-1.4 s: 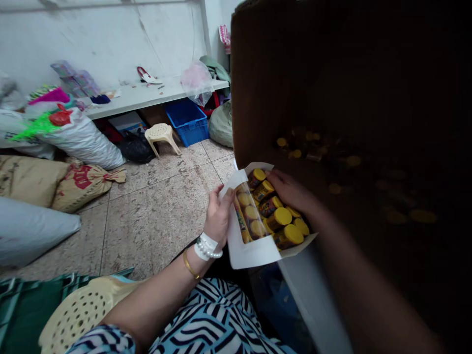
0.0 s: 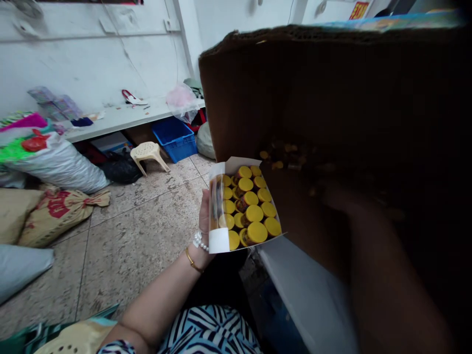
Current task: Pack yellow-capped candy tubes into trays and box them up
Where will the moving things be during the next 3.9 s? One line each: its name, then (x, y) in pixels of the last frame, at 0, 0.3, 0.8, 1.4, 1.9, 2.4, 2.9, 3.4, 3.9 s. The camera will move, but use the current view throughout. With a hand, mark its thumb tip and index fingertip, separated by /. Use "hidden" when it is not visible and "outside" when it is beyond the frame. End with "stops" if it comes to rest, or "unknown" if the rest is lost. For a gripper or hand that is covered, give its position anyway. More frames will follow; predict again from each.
yellow windowed candy box: (243, 206) (241, 209) (211, 212) (229, 217) (236, 217) (232, 220) (230, 217) (234, 214) (236, 215)
yellow-capped candy tube: (316, 191) (301, 157) (221, 230) (243, 252) (246, 246) (248, 250) (244, 246) (247, 242) (250, 245)
yellow-capped candy tube: hidden hidden hidden hidden (251, 189) (224, 221) (238, 229) (241, 226) (244, 227)
left hand: (209, 186)/(251, 181) (204, 189)/(241, 190) (176, 200)/(215, 194) (184, 204)/(202, 197) (196, 204)/(224, 192) (196, 203)/(219, 193) (193, 201)/(216, 187) (195, 201)/(218, 191) (198, 201)/(221, 189)
right hand: (307, 187)/(311, 188) (294, 166)/(291, 140) (217, 243)/(210, 234) (307, 173)/(314, 173) (252, 184)/(247, 174) (230, 223)/(226, 214) (246, 190)/(244, 185) (295, 176)/(308, 185) (283, 165)/(291, 164)

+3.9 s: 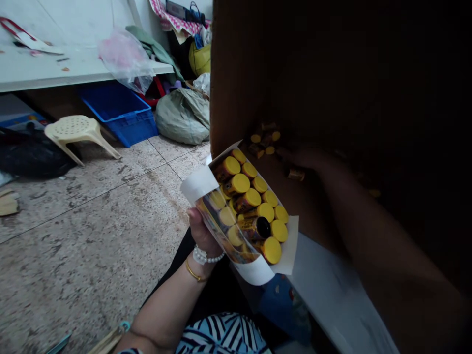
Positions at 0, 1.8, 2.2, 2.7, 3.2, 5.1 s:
yellow windowed candy box: (243, 214) (243, 209) (212, 246) (210, 259) (249, 257) (235, 253)
yellow-capped candy tube: (269, 250) (271, 243) (234, 290) (235, 306) (262, 313) (257, 303)
yellow-capped candy tube: hidden hidden (224, 258) (239, 287) (250, 260) (245, 272)
left hand: (187, 203)/(216, 182) (191, 203)/(212, 191) (165, 226)/(200, 213) (156, 240)/(205, 228) (182, 231)/(233, 214) (178, 244)/(223, 215)
right hand: (276, 149)/(281, 148) (306, 204)/(301, 203) (236, 267)/(240, 256) (240, 303)/(263, 307) unknown

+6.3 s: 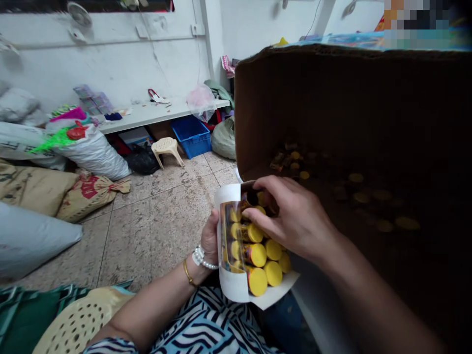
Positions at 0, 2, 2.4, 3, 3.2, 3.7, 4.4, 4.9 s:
yellow windowed candy box: (252, 244) hidden (242, 236) (224, 233) (228, 234) (236, 244) (242, 244) (237, 241)
yellow-capped candy tube: (257, 280) hidden (239, 268) (226, 263) (233, 263) (236, 272) (242, 271) (242, 269)
yellow-capped candy tube: (256, 255) hidden (244, 247) (226, 242) (234, 241) (238, 251) (244, 250) (242, 247)
yellow-capped candy tube: hidden hidden hidden (227, 200) (228, 203) (233, 217) stops
right hand: (251, 210)/(253, 195) (325, 222)/(324, 209) (316, 226)/(315, 208) (233, 208)/(226, 186) (232, 211)/(231, 201) (239, 204)/(239, 203) (252, 192)/(245, 173) (241, 199)/(231, 184)

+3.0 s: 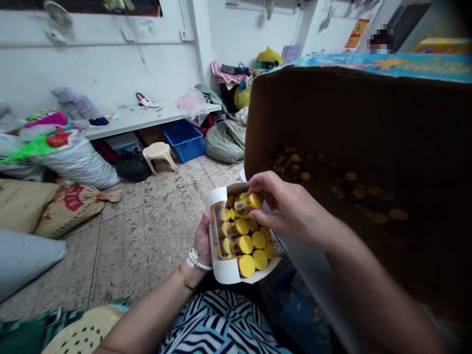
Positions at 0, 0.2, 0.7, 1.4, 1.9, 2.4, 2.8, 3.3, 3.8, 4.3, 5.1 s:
yellow windowed candy box: (240, 236) (245, 237) (254, 246) (259, 245) (255, 243) (251, 240) (251, 249) (247, 239) (244, 236) (247, 236) (237, 232)
yellow-capped candy tube: (246, 265) (254, 265) (258, 274) (264, 272) (264, 269) (259, 269) (255, 281) (249, 265) (250, 264) (248, 262) (238, 258)
yellow-capped candy tube: (243, 245) (251, 244) (257, 252) (263, 251) (261, 248) (257, 248) (255, 260) (245, 247) (249, 245) (249, 244) (239, 241)
yellow-capped candy tube: (248, 204) (247, 206) (253, 219) (251, 218) (248, 218) (246, 217) (248, 227) (242, 213) (240, 216) (244, 215) (235, 212)
left hand: (209, 212)/(234, 208) (217, 210)/(240, 209) (226, 215)/(246, 212) (229, 214)/(251, 213) (226, 215)/(247, 211) (220, 215)/(242, 215) (225, 219)/(247, 221) (221, 214)/(242, 216) (219, 214)/(240, 215) (223, 209)/(243, 212) (210, 207)/(232, 205)
right hand: (254, 211)/(247, 190) (251, 214)/(251, 204) (259, 206)/(256, 205) (267, 195)/(260, 177) (258, 202)/(246, 188) (259, 207)/(257, 212) (256, 226)/(253, 228) (250, 219)/(245, 212) (251, 218)/(251, 221) (250, 220)/(249, 214) (249, 199)/(243, 189)

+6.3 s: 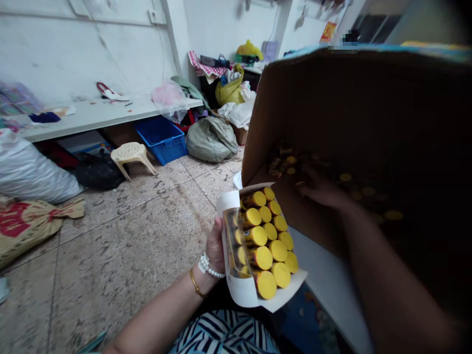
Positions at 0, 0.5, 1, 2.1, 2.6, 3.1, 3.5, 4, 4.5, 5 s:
yellow windowed candy box: (260, 246) (311, 271) (308, 282) (391, 327) (393, 330) (403, 339) (423, 322) (422, 325) (427, 329) (428, 328)
yellow-capped candy tube: (265, 284) (331, 325) outside outside outside hidden hidden hidden hidden hidden
yellow-capped candy tube: (261, 258) (323, 284) (326, 304) outside outside outside hidden hidden hidden hidden
yellow-capped candy tube: (251, 217) (305, 225) (292, 230) (373, 293) (369, 299) (376, 306) hidden hidden hidden hidden
yellow-capped candy tube: (302, 186) (313, 202) (280, 202) (350, 269) (348, 277) hidden hidden hidden hidden hidden
left hand: (220, 217)/(250, 212) (260, 220)/(300, 219) (242, 236)/(290, 228) (378, 250)/(375, 237) (368, 265)/(378, 240) (342, 271)/(386, 277) (381, 268)/(365, 256) (391, 275)/(401, 257) (416, 310)/(415, 264) (411, 307)/(413, 268)
right hand: (298, 182)/(297, 174) (311, 219)/(315, 187) outside outside/(435, 327) outside outside outside outside outside outside

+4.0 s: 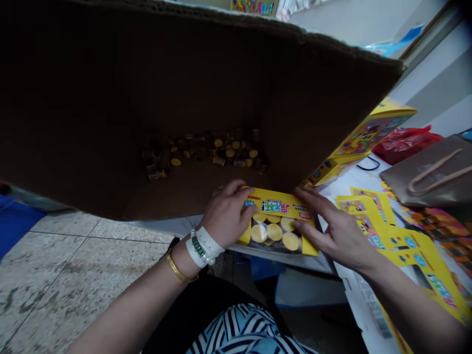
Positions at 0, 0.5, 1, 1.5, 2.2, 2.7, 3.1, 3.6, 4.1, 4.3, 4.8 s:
left hand: (256, 208)/(255, 191) (269, 221)/(260, 190) (268, 220)/(260, 194) (280, 227)/(279, 199) (269, 204)/(264, 200) (261, 203)/(260, 193) (252, 194)/(252, 194) (255, 203)/(251, 188) (249, 195)/(250, 195) (246, 193)/(248, 196) (250, 204)/(255, 192)
right hand: (300, 220)/(296, 191) (297, 224)/(301, 198) (301, 224)/(302, 203) (301, 226)/(303, 208) (301, 211)/(299, 207) (297, 208)/(298, 202) (303, 210)/(299, 206) (302, 203)/(298, 204) (306, 216)/(310, 197) (300, 214)/(302, 204) (301, 205)/(302, 201)

